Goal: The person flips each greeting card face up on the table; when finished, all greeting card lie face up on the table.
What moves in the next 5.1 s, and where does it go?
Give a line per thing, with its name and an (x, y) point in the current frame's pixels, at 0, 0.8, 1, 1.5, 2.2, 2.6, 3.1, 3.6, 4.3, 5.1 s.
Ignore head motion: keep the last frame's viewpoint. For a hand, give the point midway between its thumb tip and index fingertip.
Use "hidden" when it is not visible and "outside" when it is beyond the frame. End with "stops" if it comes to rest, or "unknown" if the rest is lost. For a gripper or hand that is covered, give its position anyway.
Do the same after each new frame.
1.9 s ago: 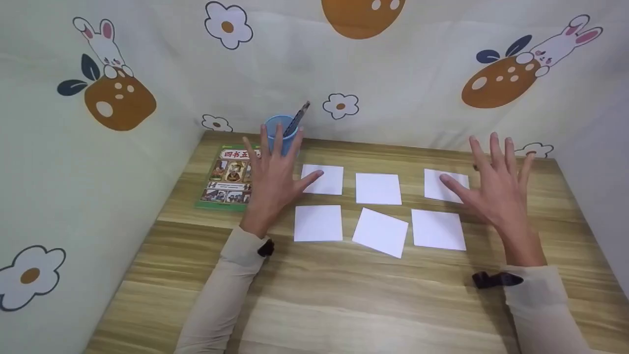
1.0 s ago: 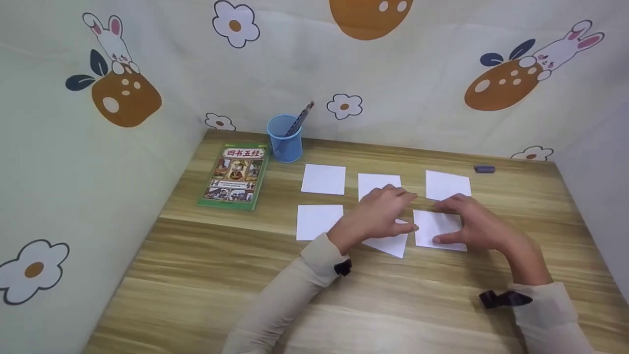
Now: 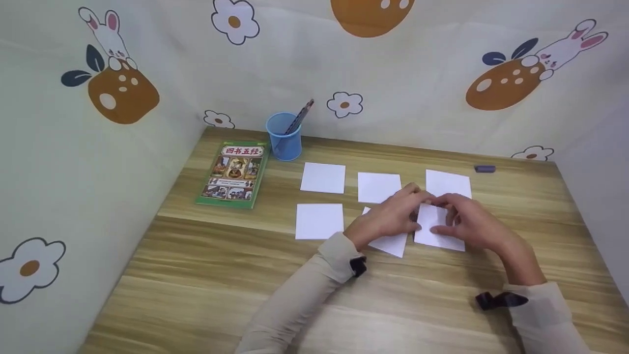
greeting card with plum blossoms: (439, 227) (446, 215) (445, 224) (450, 229) stops
greeting card with red calligraphy 老师您辛苦了: (383, 234) (383, 234) (383, 234) (383, 234) (381, 231) (378, 229) (376, 221) (377, 229) (380, 226) (383, 226)
left hand: (426, 215) (430, 207) (428, 216) (413, 222) (370, 229) (369, 227) (372, 194) (366, 220) (363, 221) (357, 215)
right hand: (428, 219) (440, 205) (439, 213) (441, 220) (380, 227) (375, 231) (370, 218) (374, 219) (377, 221) (373, 217)

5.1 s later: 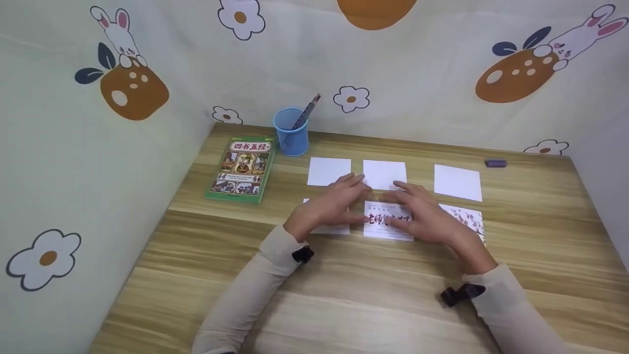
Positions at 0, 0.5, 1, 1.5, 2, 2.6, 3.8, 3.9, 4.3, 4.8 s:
greeting card with sunflowers: (326, 216) (317, 221) (317, 219) (322, 209) (339, 199) (326, 207) (321, 215) stops
left hand: (363, 210) (316, 218) (310, 220) (317, 201) (330, 186) (307, 198) (401, 201) (412, 198) (440, 193) (444, 192)
right hand: (379, 212) (335, 226) (332, 226) (328, 208) (333, 199) (336, 208) (442, 191) (455, 188) (462, 191) (459, 191)

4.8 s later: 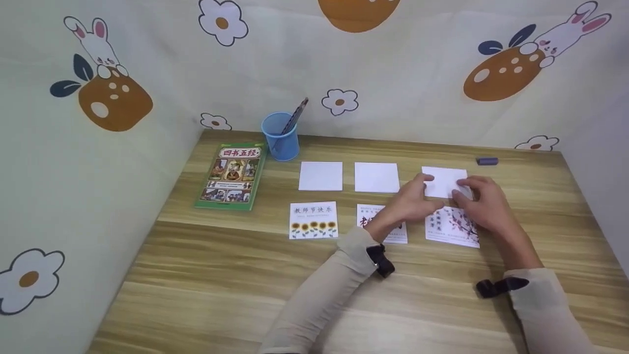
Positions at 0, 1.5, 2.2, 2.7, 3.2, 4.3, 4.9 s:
greeting card with pink carnations: (444, 183) (449, 166) (443, 183) stops
greeting card with red calligraphy 师恩难忘: (376, 177) (376, 177) (376, 177) (376, 177) (376, 178) (379, 173) (386, 166)
left hand: (436, 193) (439, 169) (437, 186) (426, 196) (355, 182) (364, 176) (379, 176)
right hand: (451, 191) (449, 181) (445, 194) (443, 192) (398, 184) (384, 192) (382, 169)

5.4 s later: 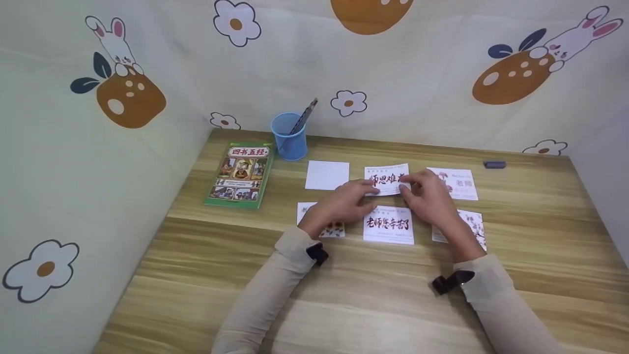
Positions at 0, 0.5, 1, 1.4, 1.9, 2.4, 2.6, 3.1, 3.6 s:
greeting card with red calligraphy 桃李满天下: (327, 175) (327, 175) (327, 175) (327, 175) (328, 175) (331, 167) (330, 163) (350, 161) (337, 176)
right hand: (396, 187) (393, 194) (381, 193) (341, 196) (330, 204) (332, 198) (330, 195) (335, 180) (340, 197)

